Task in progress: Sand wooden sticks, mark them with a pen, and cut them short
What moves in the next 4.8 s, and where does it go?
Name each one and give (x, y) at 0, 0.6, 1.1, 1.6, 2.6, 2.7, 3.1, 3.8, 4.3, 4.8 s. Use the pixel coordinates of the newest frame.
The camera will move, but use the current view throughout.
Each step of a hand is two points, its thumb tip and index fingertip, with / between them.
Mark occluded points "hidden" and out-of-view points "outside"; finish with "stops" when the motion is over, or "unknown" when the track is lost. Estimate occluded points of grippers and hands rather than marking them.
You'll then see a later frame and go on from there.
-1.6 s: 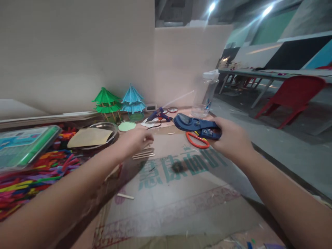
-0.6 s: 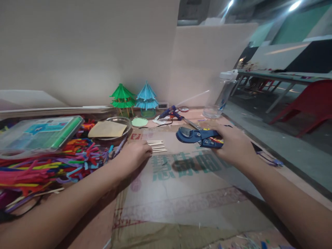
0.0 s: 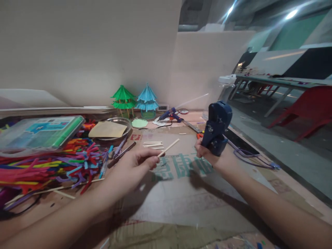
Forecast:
blue ratchet cutter: (217, 128) (186, 162) (188, 170) (189, 171) (188, 175) (189, 176) (190, 177) (193, 180) (197, 185) (197, 191)
wooden stick: (168, 148) (169, 161) (175, 174) (176, 187) (184, 195) (185, 196) (186, 200) (189, 205) (190, 216) (190, 229)
left hand: (159, 158)/(162, 156) (153, 161)/(156, 168) (156, 168)/(160, 176) (156, 171)/(163, 176) (162, 179)/(168, 187) (161, 178)/(168, 188) (161, 180)/(168, 190) (163, 184)/(171, 194) (165, 187)/(174, 198) (162, 191)/(176, 204)
right hand: (196, 145)/(196, 149) (194, 159)/(188, 148) (197, 159)/(191, 145) (196, 159)/(192, 145) (197, 162)/(195, 145) (198, 162)/(196, 145) (200, 159)/(199, 148) (199, 153)/(202, 150) (200, 157)/(204, 155) (199, 160)/(205, 159)

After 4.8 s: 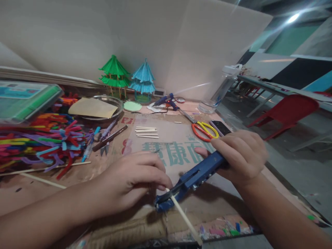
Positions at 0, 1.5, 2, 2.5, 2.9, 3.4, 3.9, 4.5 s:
blue ratchet cutter: (192, 179) (187, 162) (206, 124) (216, 117) (201, 126) (204, 124) (192, 135) (181, 148)
wooden stick: (185, 219) (151, 157) (163, 130) (180, 126) stops
wooden stick: (148, 137) (148, 137) (148, 137) (148, 137) (148, 137) (148, 137) (148, 138) (155, 142)
left hand: (155, 179)/(170, 192) (149, 156)/(150, 160) (160, 132)/(161, 133) (150, 118)/(151, 121) (125, 135)/(124, 140) (151, 141)/(154, 144) (140, 136)/(139, 140) (140, 145)/(145, 150)
right hand: (197, 148)/(204, 147) (198, 143)/(197, 141) (215, 128)/(214, 121) (219, 125)/(219, 115) (208, 130)/(209, 122) (206, 128)/(208, 121) (205, 136)/(200, 129) (190, 146)/(186, 132)

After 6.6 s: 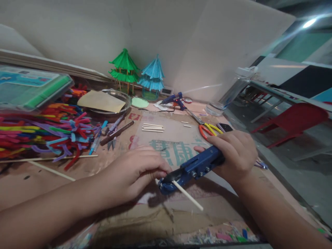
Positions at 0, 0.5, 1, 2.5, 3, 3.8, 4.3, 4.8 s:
blue ratchet cutter: (192, 169) (195, 175) (195, 179) (188, 166) (194, 173) (194, 174) (195, 174) (195, 178)
wooden stick: (187, 194) (190, 206) (192, 211) (184, 192) (189, 208) (190, 208) (191, 208) (190, 212)
left hand: (164, 169)/(166, 182) (168, 177)/(170, 189) (166, 180)/(169, 197) (161, 169)/(165, 178) (167, 179)/(171, 187) (168, 179)/(173, 188) (169, 180)/(173, 188) (170, 182)/(173, 190)
right hand: (199, 143)/(205, 142) (200, 147)/(209, 150) (200, 148)/(209, 152) (199, 145)/(201, 145) (199, 146)/(209, 147) (199, 147)/(208, 147) (200, 146)/(209, 147) (201, 148)/(209, 152)

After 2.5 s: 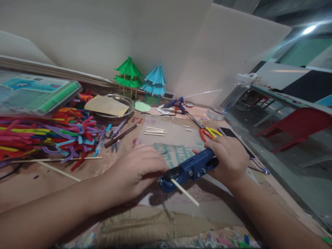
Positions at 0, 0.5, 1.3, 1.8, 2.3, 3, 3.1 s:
blue ratchet cutter: (189, 169) (195, 176) (195, 177) (196, 177) (196, 181) (193, 178) (193, 177)
wooden stick: (184, 192) (189, 207) (190, 208) (191, 208) (189, 211) (192, 201) (192, 197)
left hand: (163, 171)/(166, 180) (169, 180)/(173, 189) (169, 181)/(174, 190) (171, 182)/(175, 190) (171, 183)/(174, 192) (167, 178)/(171, 190) (164, 177)/(170, 189)
right hand: (199, 148)/(202, 149) (200, 150)/(209, 151) (200, 150)/(208, 151) (201, 149)/(209, 151) (201, 151)/(210, 156) (200, 152)/(207, 157) (198, 153)/(207, 158)

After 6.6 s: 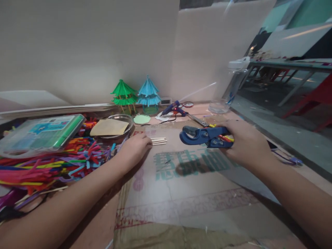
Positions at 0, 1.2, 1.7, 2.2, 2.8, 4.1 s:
blue ratchet cutter: (206, 137) (193, 160) (191, 171) (195, 179) (200, 183) (204, 190)
wooden stick: (158, 143) (176, 165) (185, 189) (193, 205) (198, 217) (197, 229)
left hand: (151, 144)/(151, 147) (160, 166)/(166, 170) (160, 175)/(166, 187) (165, 185)/(168, 200) (167, 191)/(174, 204) (170, 195)/(182, 207)
right hand: (218, 139)/(213, 130) (203, 152)/(196, 137) (201, 155)/(193, 140) (205, 153)/(203, 145) (202, 153)/(206, 147) (205, 155)/(210, 152)

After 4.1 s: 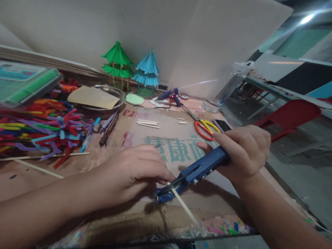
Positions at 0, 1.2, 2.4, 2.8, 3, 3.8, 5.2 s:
blue ratchet cutter: (193, 174) (190, 175) (190, 141) (210, 117) (212, 114) (199, 123) (179, 142)
wooden stick: (185, 207) (194, 202) (156, 142) (168, 131) (186, 119) hidden hidden
wooden stick: (149, 126) (149, 126) (149, 126) (149, 126) (149, 126) (153, 124) (162, 139)
left hand: (162, 175)/(172, 188) (166, 177)/(166, 196) (154, 145)/(158, 148) (169, 131)/(168, 135) (184, 121)/(187, 122) (143, 120)/(143, 123) (148, 137)/(153, 141)
right hand: (200, 142)/(208, 139) (198, 144)/(204, 147) (204, 137)/(199, 130) (217, 125)/(217, 115) (220, 124)/(222, 112) (209, 129)/(208, 118) (191, 141)/(189, 127)

